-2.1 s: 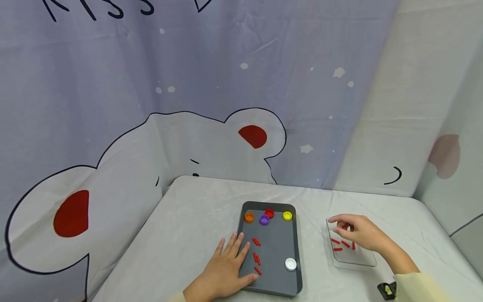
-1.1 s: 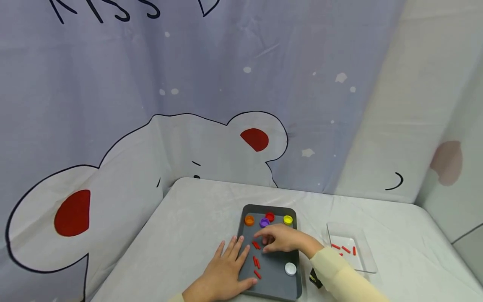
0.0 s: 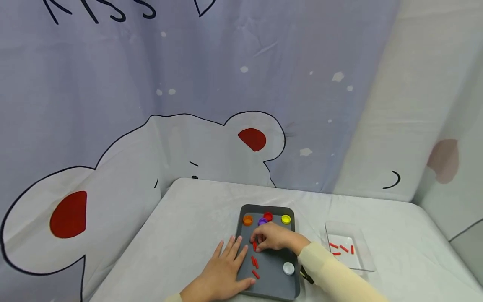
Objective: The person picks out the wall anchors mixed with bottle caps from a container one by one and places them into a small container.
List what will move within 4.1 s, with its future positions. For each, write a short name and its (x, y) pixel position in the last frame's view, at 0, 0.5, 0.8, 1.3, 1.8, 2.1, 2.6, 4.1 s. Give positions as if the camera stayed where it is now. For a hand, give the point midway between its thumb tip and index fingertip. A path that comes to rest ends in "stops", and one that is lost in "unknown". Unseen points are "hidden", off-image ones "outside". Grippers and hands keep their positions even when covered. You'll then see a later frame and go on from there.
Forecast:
red wall anchor: (256, 245) (256, 245) (256, 246) (256, 244) (256, 243) (258, 242) (270, 237) (351, 238)
right hand: (252, 245) (253, 243) (253, 243) (253, 243) (255, 243) (257, 242) (269, 237) (348, 238)

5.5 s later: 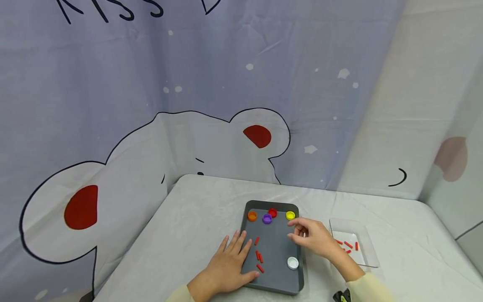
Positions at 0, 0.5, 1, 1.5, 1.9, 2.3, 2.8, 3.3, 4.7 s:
red wall anchor: (257, 241) (257, 241) (257, 241) (257, 241) (257, 240) (257, 240) (258, 239) (259, 237) (338, 223)
right hand: (285, 230) (270, 233) (259, 234) (256, 239) (254, 240) (253, 241) (254, 240) (257, 239) (334, 225)

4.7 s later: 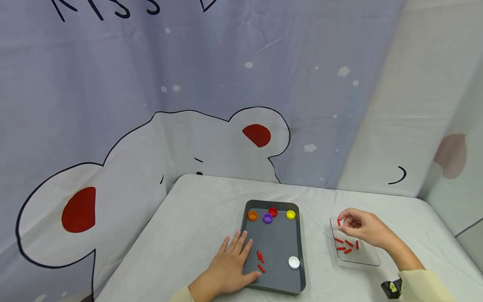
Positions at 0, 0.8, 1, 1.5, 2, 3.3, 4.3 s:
red wall anchor: (339, 222) (345, 242) stops
right hand: (335, 224) (333, 223) (318, 225) (289, 232) (270, 243) (258, 256) (258, 256)

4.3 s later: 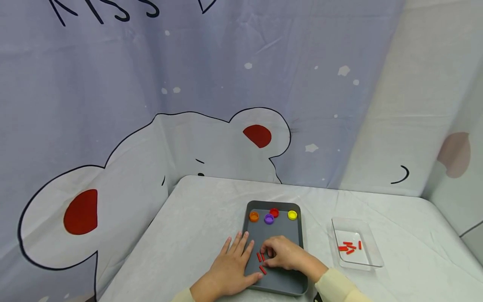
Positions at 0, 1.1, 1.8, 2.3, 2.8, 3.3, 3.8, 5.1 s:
red wall anchor: (263, 258) (293, 238) (344, 234) (360, 234) (350, 251) stops
right hand: (260, 257) (290, 239) (339, 235) (356, 234) (338, 230) (292, 237) (268, 245) (256, 254)

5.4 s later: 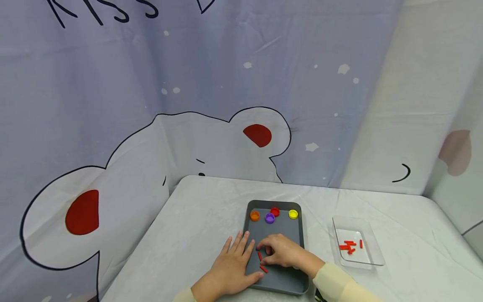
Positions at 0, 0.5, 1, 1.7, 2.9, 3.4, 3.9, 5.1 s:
red wall anchor: (260, 256) (260, 256) (266, 250) (321, 230) (343, 239) stops
right hand: (257, 254) (257, 254) (264, 249) (317, 232) (334, 227) (290, 240) (268, 251) (260, 266)

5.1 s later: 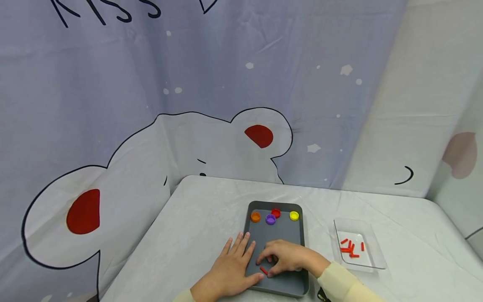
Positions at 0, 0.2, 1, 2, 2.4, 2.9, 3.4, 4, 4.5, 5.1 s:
red wall anchor: (264, 271) (264, 271) (264, 271) (266, 261) (274, 249) (296, 235) (331, 231) (360, 231) (363, 229) (355, 236)
right hand: (260, 267) (260, 268) (262, 267) (265, 258) (272, 249) (295, 237) (328, 231) (357, 231) (361, 229) unknown

